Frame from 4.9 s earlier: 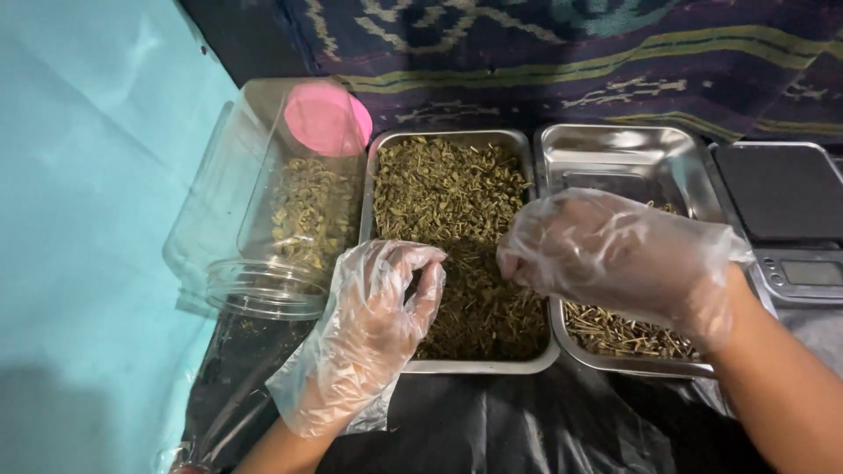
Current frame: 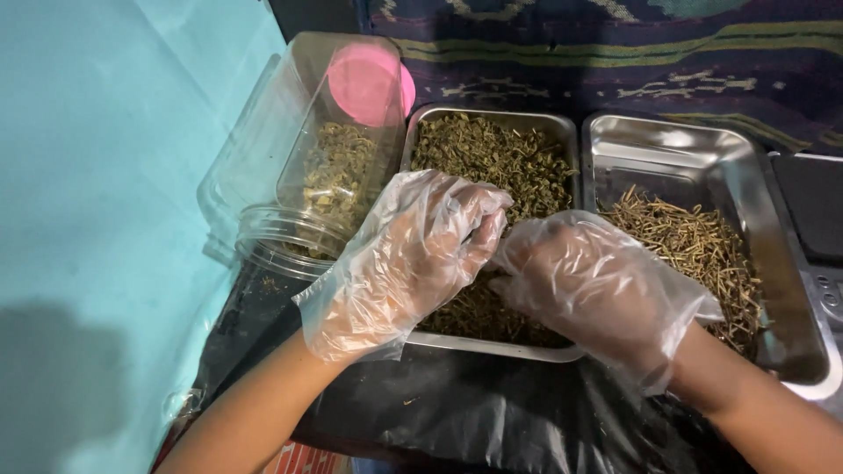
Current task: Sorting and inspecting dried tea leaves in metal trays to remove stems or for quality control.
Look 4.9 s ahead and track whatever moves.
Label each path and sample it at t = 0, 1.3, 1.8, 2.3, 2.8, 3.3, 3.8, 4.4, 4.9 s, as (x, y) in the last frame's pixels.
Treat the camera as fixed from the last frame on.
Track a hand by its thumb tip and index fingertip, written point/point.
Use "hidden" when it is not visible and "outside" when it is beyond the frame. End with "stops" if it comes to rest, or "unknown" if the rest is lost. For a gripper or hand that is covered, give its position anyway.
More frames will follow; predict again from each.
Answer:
dried tea leaf sprig: hidden (520, 220) (531, 243) hidden hidden hidden hidden hidden hidden
left hand: (494, 215)/(485, 190) (505, 227)/(508, 220) (511, 239)/(545, 212) (372, 313)/(407, 255) (307, 260)/(305, 241) (442, 290)/(459, 270) (546, 222)/(567, 217) (559, 255)/(566, 229) (559, 252)/(568, 237)
right hand: (529, 234)/(530, 242) (565, 211)/(560, 214) (638, 221)/(613, 226) (626, 187)/(615, 192) (621, 194)/(619, 187) (724, 148)/(592, 201) (650, 215)/(630, 206) (679, 211)/(592, 178) (658, 219)/(601, 221)

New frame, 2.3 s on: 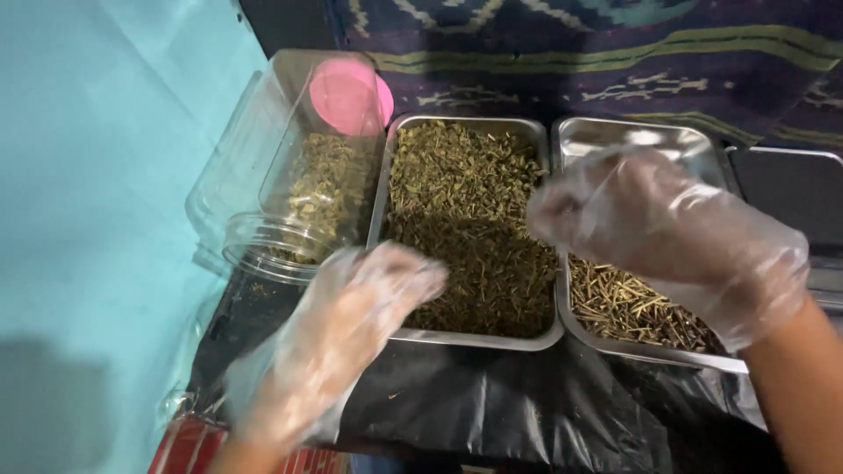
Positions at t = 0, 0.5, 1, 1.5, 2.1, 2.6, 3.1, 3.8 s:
left hand: (338, 312)/(370, 256) (287, 267)/(285, 249) (412, 289)/(427, 269) (509, 220)/(528, 214) (525, 251)/(528, 226) (523, 248)/(529, 234) (494, 240)/(509, 232) (191, 302)/(212, 295)
right hand: (585, 184)/(576, 189) (584, 191)/(579, 185) (674, 144)/(560, 199) (611, 210)/(592, 203) (638, 204)/(557, 177) (620, 213)/(566, 218) (633, 214)/(605, 205) (601, 225)/(558, 224)

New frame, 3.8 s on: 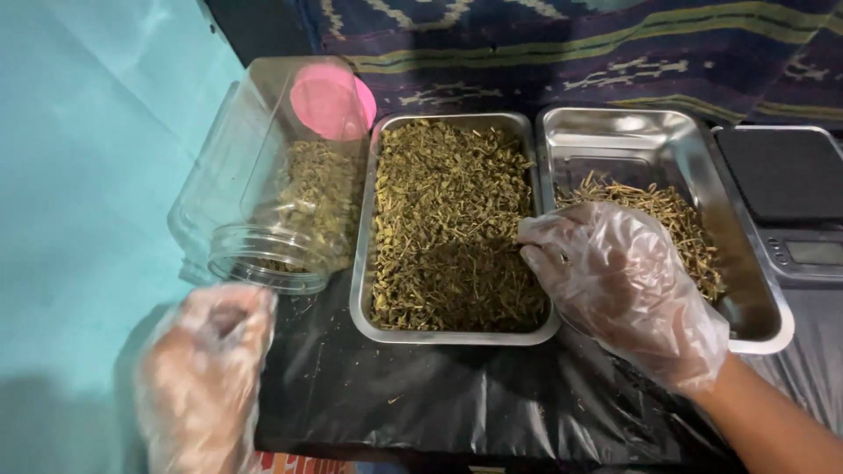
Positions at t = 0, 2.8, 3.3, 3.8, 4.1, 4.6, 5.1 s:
left hand: (182, 322)/(204, 314) (482, 201)/(492, 187) (487, 207)/(499, 194) (483, 196)/(493, 184) (478, 197)/(491, 187) stops
right hand: (594, 223)/(551, 225) (534, 259)/(496, 230) (600, 236)/(531, 257) (523, 259)/(493, 226) (559, 279)/(519, 251) (541, 187)/(480, 199) (567, 247)/(521, 251)

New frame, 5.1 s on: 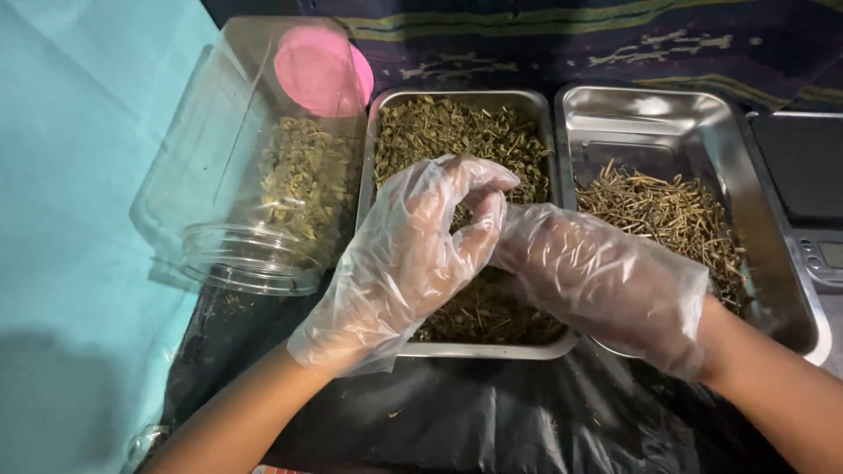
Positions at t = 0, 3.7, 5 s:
left hand: (496, 202)/(513, 183) (522, 266)/(525, 227) (483, 255)/(476, 210)
right hand: (584, 246)/(533, 248) (555, 270)/(543, 263) (596, 254)/(557, 223)

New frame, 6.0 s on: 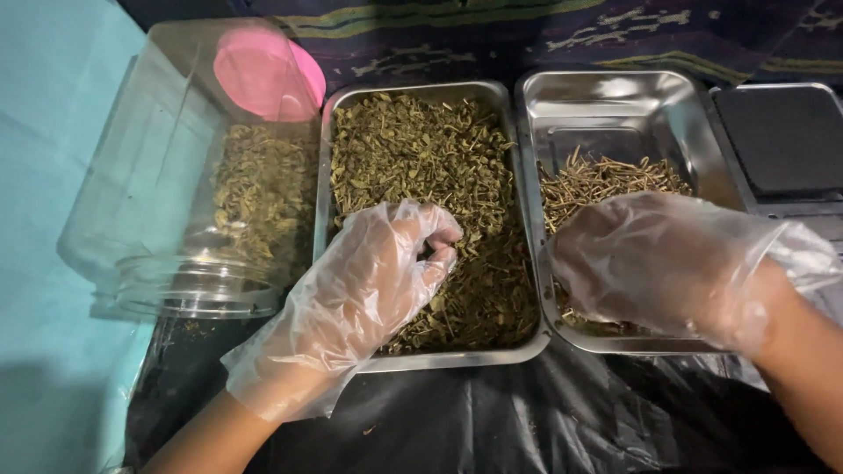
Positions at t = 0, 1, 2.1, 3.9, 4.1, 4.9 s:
dried tea leaf piece: hidden hidden hidden (482, 239) (480, 239) (263, 335)
left hand: (435, 255)/(450, 228) (436, 279)/(450, 249) (440, 279)/(453, 249) (456, 238)/(471, 224) (467, 244)/(466, 235) (273, 351)/(254, 338)
right hand: (601, 276)/(618, 290) (524, 274)/(523, 286) (578, 256)/(512, 244) (547, 196)/(524, 207) (503, 242)/(483, 239) (547, 204)/(567, 246)

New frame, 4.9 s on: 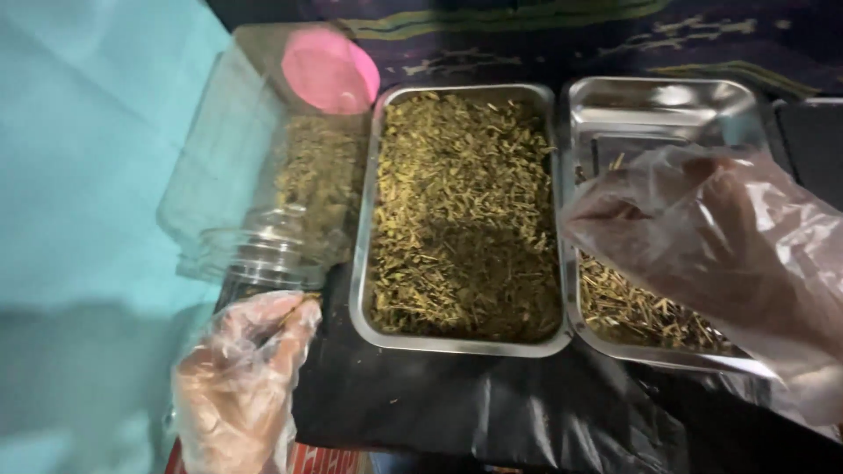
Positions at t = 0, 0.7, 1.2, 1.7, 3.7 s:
left hand: (318, 312)/(303, 300) (284, 272)/(286, 245) (279, 288)/(308, 297) (428, 271)/(420, 260) (499, 273)/(508, 236)
right hand: (583, 201)/(598, 243) (674, 165)/(600, 232) (686, 227)/(667, 265) (673, 300)/(668, 284) (542, 274)/(526, 234)

